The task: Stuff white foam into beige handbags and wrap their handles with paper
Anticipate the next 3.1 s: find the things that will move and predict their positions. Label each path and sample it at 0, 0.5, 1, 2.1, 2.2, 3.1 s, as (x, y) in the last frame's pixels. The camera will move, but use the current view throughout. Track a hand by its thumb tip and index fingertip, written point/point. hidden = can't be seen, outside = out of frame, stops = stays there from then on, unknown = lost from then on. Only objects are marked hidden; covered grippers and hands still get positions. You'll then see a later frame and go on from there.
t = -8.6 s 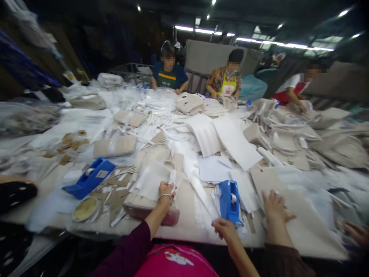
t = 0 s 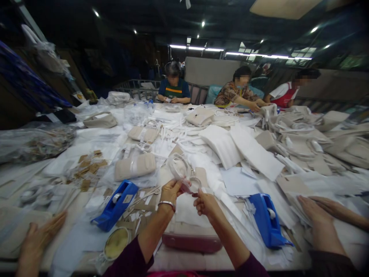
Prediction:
left hand: (183, 179)/(184, 177) (187, 184)/(189, 182) (198, 189)/(195, 181) (195, 183)/(194, 179) (195, 183)/(194, 180) (193, 169)/(198, 171)
right hand: (197, 190)/(195, 198) (193, 191)/(186, 188) (199, 186)/(198, 192) (197, 183)/(196, 188) (197, 183)/(196, 188) (193, 187)/(192, 185)

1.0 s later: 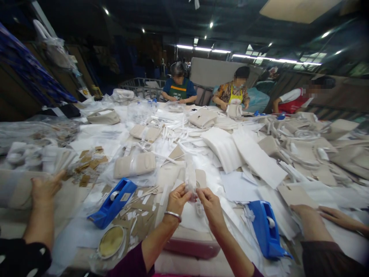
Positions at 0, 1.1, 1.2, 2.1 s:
left hand: (195, 193)/(193, 184) (193, 186)/(193, 182) (193, 186)/(193, 183) (192, 172)/(197, 174)
right hand: (197, 190)/(196, 196) (195, 187)/(194, 191) (195, 187)/(194, 192) (191, 191)/(190, 188)

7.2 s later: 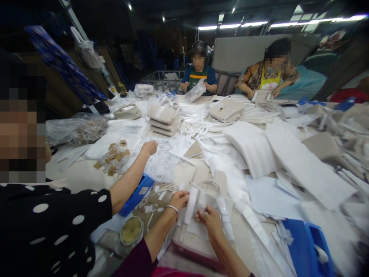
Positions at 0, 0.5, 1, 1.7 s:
white paper handle wrap: (191, 205) (200, 211) (201, 213) (198, 214)
left hand: (192, 195)/(190, 195) (202, 202)/(199, 205) (198, 205)/(197, 206) (198, 208)/(196, 209)
right hand: (199, 210)/(199, 210) (204, 217)/(202, 210) (202, 217)/(206, 212) (202, 211)/(203, 210)

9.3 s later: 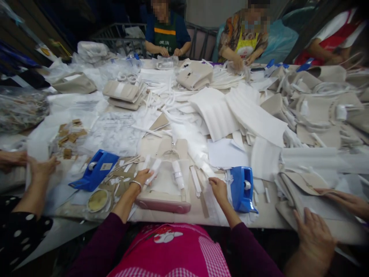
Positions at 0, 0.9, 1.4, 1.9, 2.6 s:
brown cardboard strip: (204, 205) (227, 183) (260, 200) (258, 217) (258, 217)
right hand: (209, 182)/(206, 180) (237, 201)/(235, 202) (264, 216)/(265, 218) (201, 181)/(195, 177) (196, 176)/(192, 171)

